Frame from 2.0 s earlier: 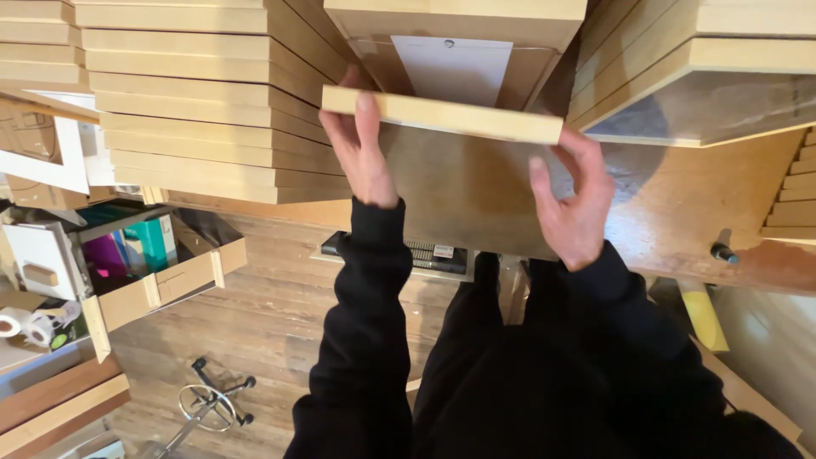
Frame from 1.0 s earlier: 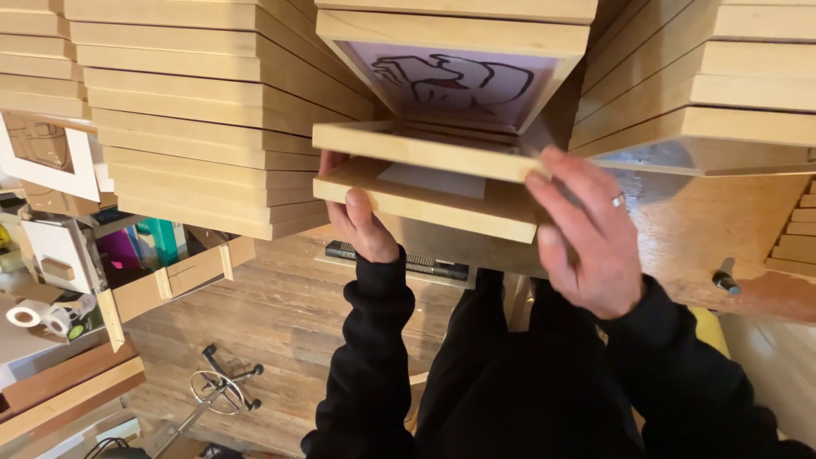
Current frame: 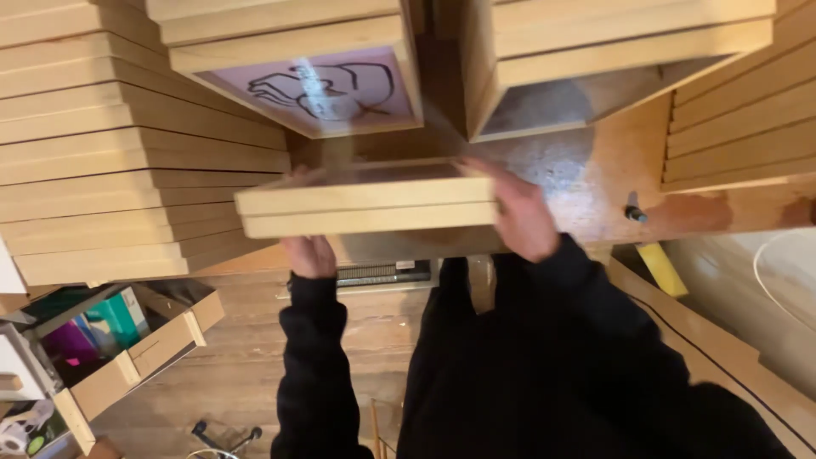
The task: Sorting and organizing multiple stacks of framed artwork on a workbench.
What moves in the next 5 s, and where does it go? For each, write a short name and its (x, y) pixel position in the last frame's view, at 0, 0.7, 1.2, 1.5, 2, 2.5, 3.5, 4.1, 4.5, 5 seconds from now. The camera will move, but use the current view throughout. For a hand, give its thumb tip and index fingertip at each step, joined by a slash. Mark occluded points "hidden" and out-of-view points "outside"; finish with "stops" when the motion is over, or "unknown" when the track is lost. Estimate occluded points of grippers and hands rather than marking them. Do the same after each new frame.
wooden frame with blue and mauve artwork: (370, 219) (573, 141) (573, 140) (569, 138) (614, 128) stops
wooden frame with brown backing and white label: (367, 191) (583, 105) (579, 108) (577, 104) (591, 79) (591, 79) hidden hidden hidden hidden
wooden frame with pink line drawing: (310, 87) (310, 87) (310, 87) (310, 87) (310, 87) (300, 93) (359, 205) (388, 228) (394, 221) (390, 211)
small dark teal stamp: (635, 213) (635, 213) (635, 213) (635, 213) (635, 213) (635, 213) (635, 213) (635, 213) (667, 231) (534, 250)
left hand: (299, 205)/(301, 181) (479, 173)/(472, 150) (480, 172)/(474, 149) (479, 172)/(472, 149) (450, 172)/(432, 136) (318, 100)/(266, 59) (349, 309)/(362, 286) (380, 332)/(393, 311) (398, 314)/(408, 304) (397, 295)/(405, 285)
right hand: (478, 196)/(473, 161) (634, 157)/(638, 137) (628, 154)/(634, 128) (628, 153)/(633, 129) (621, 162)/(633, 130) (481, 201)/(469, 187) (613, 238)/(614, 225) (619, 247)/(644, 241) (654, 232)/(673, 222) (540, 264)/(541, 245)

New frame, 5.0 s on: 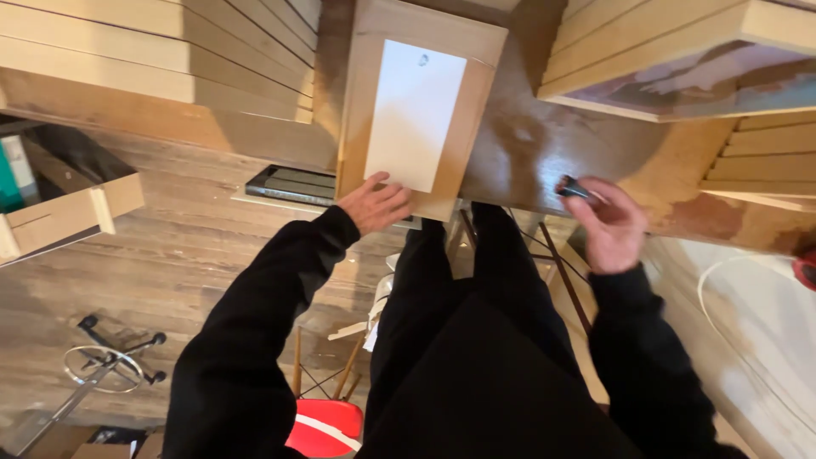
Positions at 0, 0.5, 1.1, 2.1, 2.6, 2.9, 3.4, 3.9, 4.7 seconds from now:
small dark teal stamp: (573, 189) (496, 176) (512, 147) outside outside outside (493, 42) (418, 153) (325, 172)
small round black and red stamp cap: hidden (474, 178) (392, 154) hidden hidden hidden (458, 18) (401, 153) hidden
left hand: (395, 211)/(410, 201) (478, 201)/(473, 158) (406, 176)/(388, 131) unknown
right hand: (575, 204)/(582, 184) (509, 185)/(510, 160) (517, 154)/(510, 132) outside outside outside (512, 46)/(514, 27) (427, 157)/(417, 138) (406, 185)/(413, 157)

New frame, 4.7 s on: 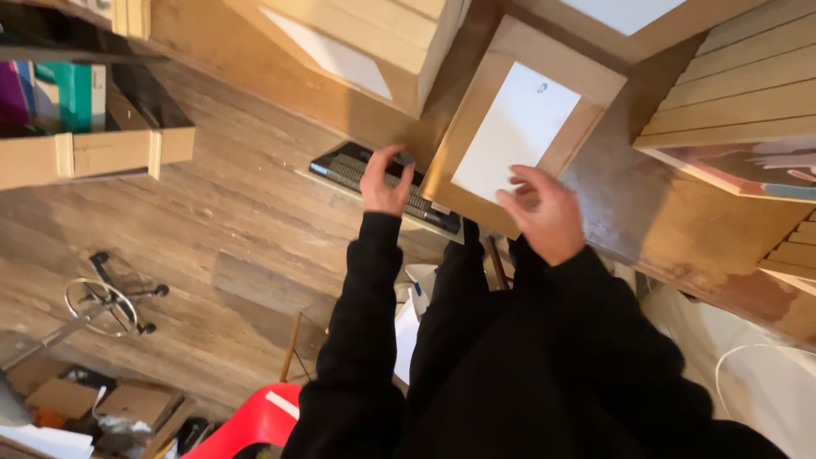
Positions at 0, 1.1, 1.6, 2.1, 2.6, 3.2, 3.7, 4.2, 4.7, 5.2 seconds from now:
wooden frame with pink line drawing: (519, 131) (521, 140) (577, 88) (653, 6) outside (620, 4) (673, 200) (791, 224) (811, 214) (811, 202)
wooden frame with brown backing and white label: (625, 18) (625, 18) (625, 18) (625, 18) outside outside (693, 175) outside outside outside
small dark teal stamp: (403, 159) (421, 150) stops
left hand: (412, 164)/(401, 147) (388, 183)/(413, 154) (457, 69)/(493, 7) outside outside outside (567, 145)/(582, 106) (674, 187)/(690, 157) (679, 177)/(701, 149) (679, 168)/(695, 141)
right hand: (497, 195)/(510, 169) (483, 255)/(464, 219) (593, 153)/(591, 121) (703, 83)/outside (686, 62)/outside (714, 71)/(746, 33) (717, 238)/(741, 218) outside outside outside

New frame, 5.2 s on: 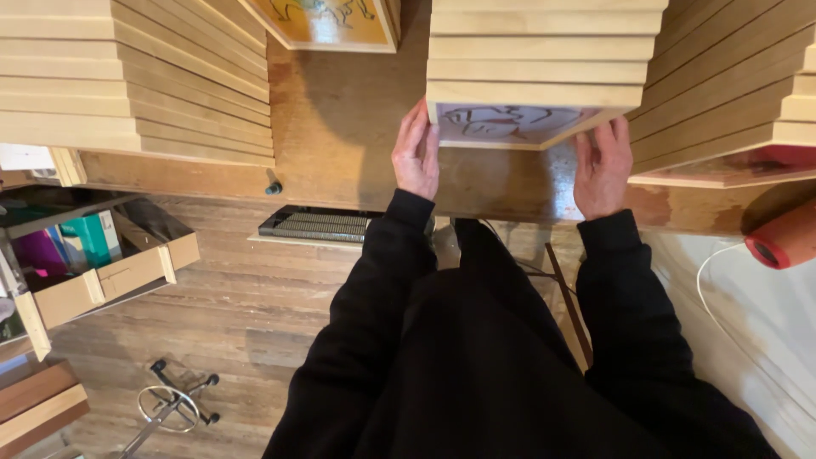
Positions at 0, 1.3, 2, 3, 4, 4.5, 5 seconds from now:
wooden frame with pink line drawing: (523, 117) (504, 127) stops
wooden frame with brown backing and white label: (537, 73) (500, 53) hidden hidden hidden hidden hidden
wooden frame with yellow artwork: (325, 18) outside (300, 128) (352, 117) (339, 135) stops
small dark teal stamp: (273, 187) (273, 187) (273, 187) (273, 187) (326, 221) (343, 235) (366, 206)
left hand: (435, 128)/(428, 103) outside (322, 203)/(327, 179) (292, 199)/(265, 180) (329, 229)/(320, 211) (334, 253)/(326, 233) (319, 260)/(310, 241)
right hand: (583, 136)/(584, 112) (365, 181)/(363, 165) (387, 208)/(374, 190) (420, 208)/(419, 206) (414, 202)/(404, 197) (342, 241)/(339, 228) (377, 206)/(354, 202)

